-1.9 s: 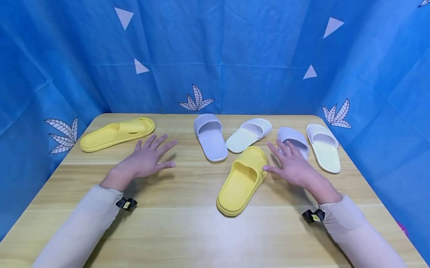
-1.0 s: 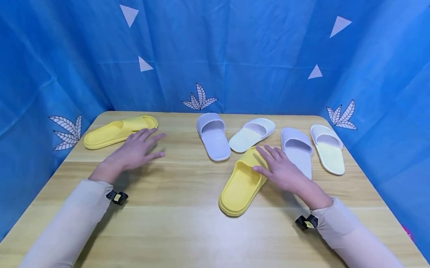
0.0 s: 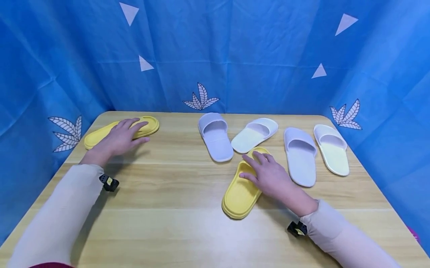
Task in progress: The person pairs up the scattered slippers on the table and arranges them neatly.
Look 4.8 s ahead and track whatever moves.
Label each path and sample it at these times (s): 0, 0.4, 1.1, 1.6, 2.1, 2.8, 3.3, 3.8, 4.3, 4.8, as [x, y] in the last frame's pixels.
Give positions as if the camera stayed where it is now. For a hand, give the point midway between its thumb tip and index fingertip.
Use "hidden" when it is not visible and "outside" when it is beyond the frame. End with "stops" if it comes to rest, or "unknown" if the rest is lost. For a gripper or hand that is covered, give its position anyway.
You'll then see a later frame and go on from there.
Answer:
yellow slipper: [122, 132] [122, 132] [122, 132] [124, 139] [124, 143] [125, 146] [124, 151] [122, 155] [123, 158] [123, 161]
yellow slipper: [247, 182] [247, 182] [249, 182] [249, 184] [250, 185] [252, 187] [254, 188] [254, 190] [250, 191] [240, 191]
left hand: [145, 132] [140, 128] [134, 128] [135, 132] [134, 132] [134, 135] [133, 140] [131, 144] [132, 148] [132, 150]
right hand: [240, 167] [238, 167] [237, 168] [238, 167] [239, 169] [239, 170] [240, 173] [239, 176] [234, 178] [223, 178]

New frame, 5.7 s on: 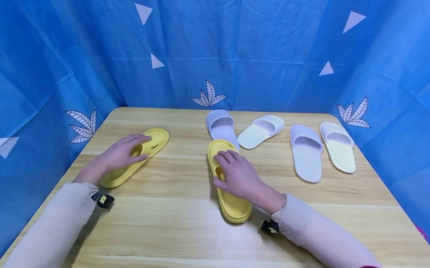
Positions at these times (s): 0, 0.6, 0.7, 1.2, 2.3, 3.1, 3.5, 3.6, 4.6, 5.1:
yellow slipper: [136, 156] [135, 156] [135, 156] [136, 157] [137, 157] [141, 155] [143, 154] stops
yellow slipper: [228, 179] [213, 175] [211, 174] [201, 172] [186, 166] [179, 160] [177, 159] [176, 158] [173, 158] [169, 155]
left hand: [145, 147] [145, 150] [145, 150] [146, 150] [147, 148] [150, 145] [153, 143] [153, 143] [153, 142] [151, 139]
right hand: [212, 167] [195, 163] [193, 162] [184, 160] [168, 153] [162, 148] [159, 146] [159, 146] [165, 144] [165, 142]

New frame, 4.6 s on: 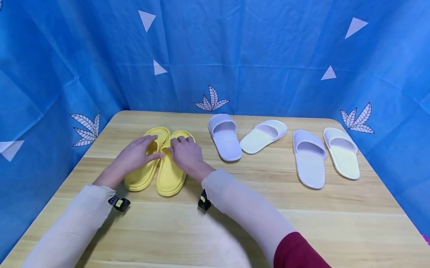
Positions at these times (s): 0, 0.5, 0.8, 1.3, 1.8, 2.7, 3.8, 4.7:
yellow slipper: [147, 157] [146, 156] [145, 155] [142, 154] [136, 154] stops
yellow slipper: [175, 162] [171, 159] [170, 158] [167, 157] [161, 157] stops
left hand: [156, 145] [154, 143] [153, 142] [150, 142] [144, 142] [152, 138] unknown
right hand: [167, 147] [168, 145] [166, 146] [165, 148] [159, 149] [174, 145] [214, 145] [244, 147]

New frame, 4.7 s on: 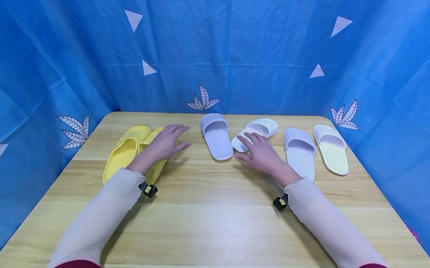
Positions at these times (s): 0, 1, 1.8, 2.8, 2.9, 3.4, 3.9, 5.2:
left hand: [187, 136] [203, 132] [210, 130] [220, 123] unknown
right hand: [234, 146] [264, 144] [281, 143] [288, 142] stops

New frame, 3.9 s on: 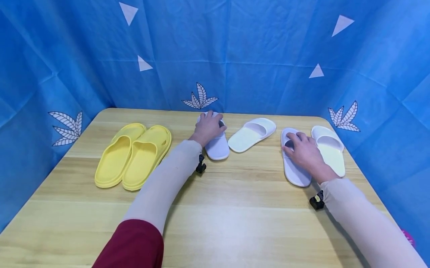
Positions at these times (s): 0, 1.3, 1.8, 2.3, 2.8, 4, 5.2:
lavender slipper: [214, 136] [211, 139] [211, 140] [209, 143] [207, 146] [204, 152] [197, 160]
lavender slipper: [296, 156] [297, 157] [297, 157] [297, 158] [297, 159] [294, 164] [278, 173]
left hand: [222, 121] [221, 126] [221, 129] [219, 131] [218, 133] [218, 138] unknown
right hand: [284, 141] [283, 140] [283, 142] [283, 142] [283, 143] [279, 146] [262, 153]

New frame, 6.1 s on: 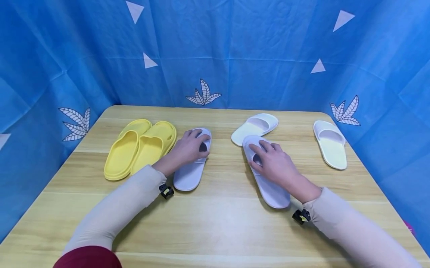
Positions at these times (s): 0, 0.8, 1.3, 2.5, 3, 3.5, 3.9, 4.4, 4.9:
lavender slipper: [193, 159] [185, 159] [185, 158] stops
lavender slipper: [266, 171] [248, 172] [239, 169] [220, 158] [217, 157] stops
left hand: [207, 145] [198, 146] [198, 144] [197, 142] unknown
right hand: [248, 153] [230, 155] [220, 151] [205, 141] [202, 140] [201, 139] [204, 138] [207, 139] [211, 140]

